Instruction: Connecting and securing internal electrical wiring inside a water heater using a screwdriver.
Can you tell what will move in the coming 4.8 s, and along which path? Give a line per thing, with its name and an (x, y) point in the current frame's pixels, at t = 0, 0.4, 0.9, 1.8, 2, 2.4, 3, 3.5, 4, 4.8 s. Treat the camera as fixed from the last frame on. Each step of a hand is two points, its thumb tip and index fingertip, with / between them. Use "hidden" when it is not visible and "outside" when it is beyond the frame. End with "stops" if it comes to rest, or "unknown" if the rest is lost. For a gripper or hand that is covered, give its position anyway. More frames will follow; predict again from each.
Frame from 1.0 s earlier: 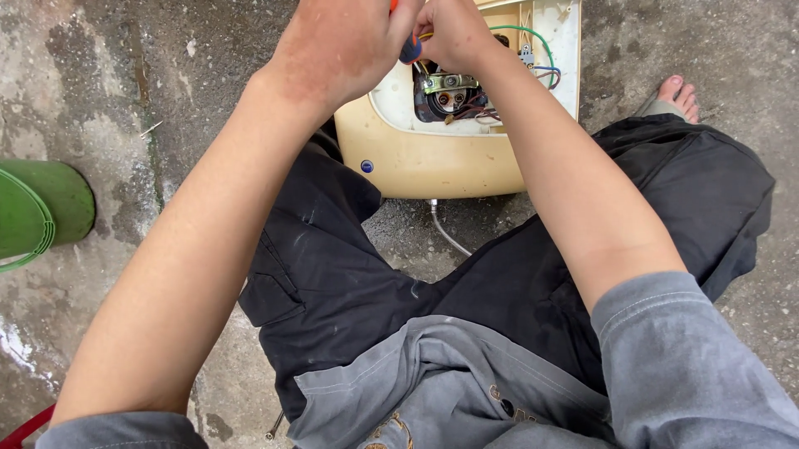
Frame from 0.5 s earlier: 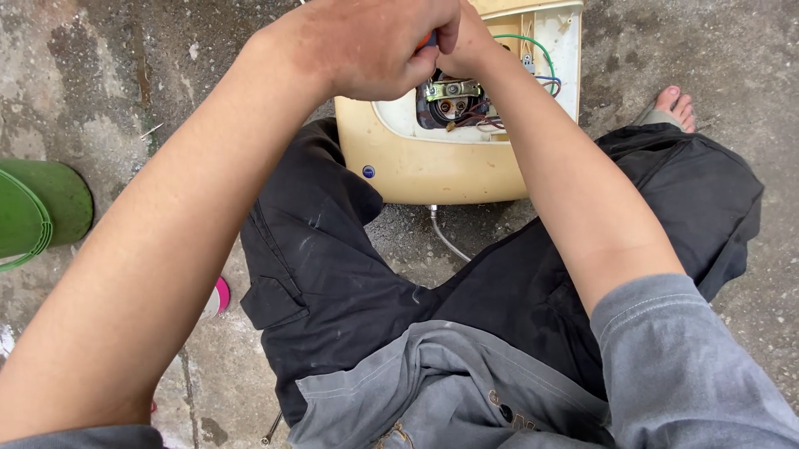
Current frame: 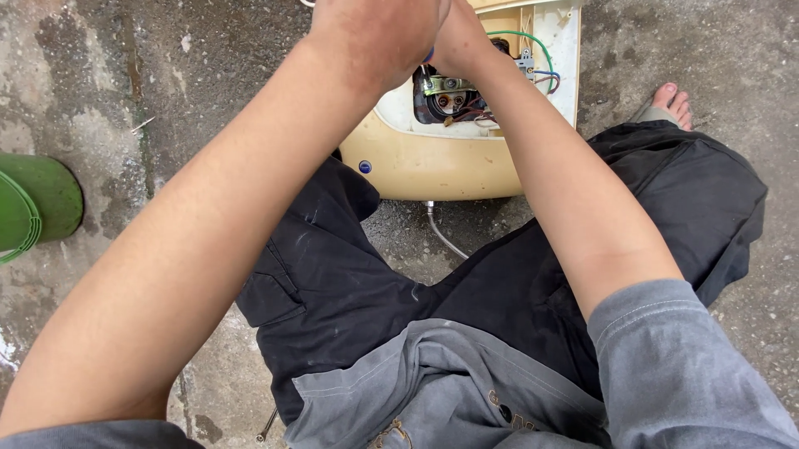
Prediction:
orange and blue screwdriver: (428, 55) (414, 53) (404, 39) (393, 34) (368, 55) (377, 88) (375, 85) (369, 78) stops
yellow wire: (435, 57) (437, 67) (445, 67) (441, 36) (446, 36) (438, 49) (419, 59) (416, 50) (409, 46) hidden
left hand: (447, 54)/(465, 51) (400, 50)/(424, 35) (384, 38)/(409, 5) (400, 12)/outside (371, 38)/(342, 29) (365, 89)/(344, 77) (364, 88)/(342, 73) (356, 83)/(336, 72) (356, 83)/(338, 73) (357, 78)/(336, 65)
right hand: (418, 38)/(423, 22) (433, 54)/(434, 43) (457, 61)/(452, 55) (444, 37)/(447, 38) (449, 38)/(459, 39) (443, 30)/(450, 45) (411, 40)/(422, 43) (406, 25)/(416, 27) (406, 20)/(413, 24) unknown

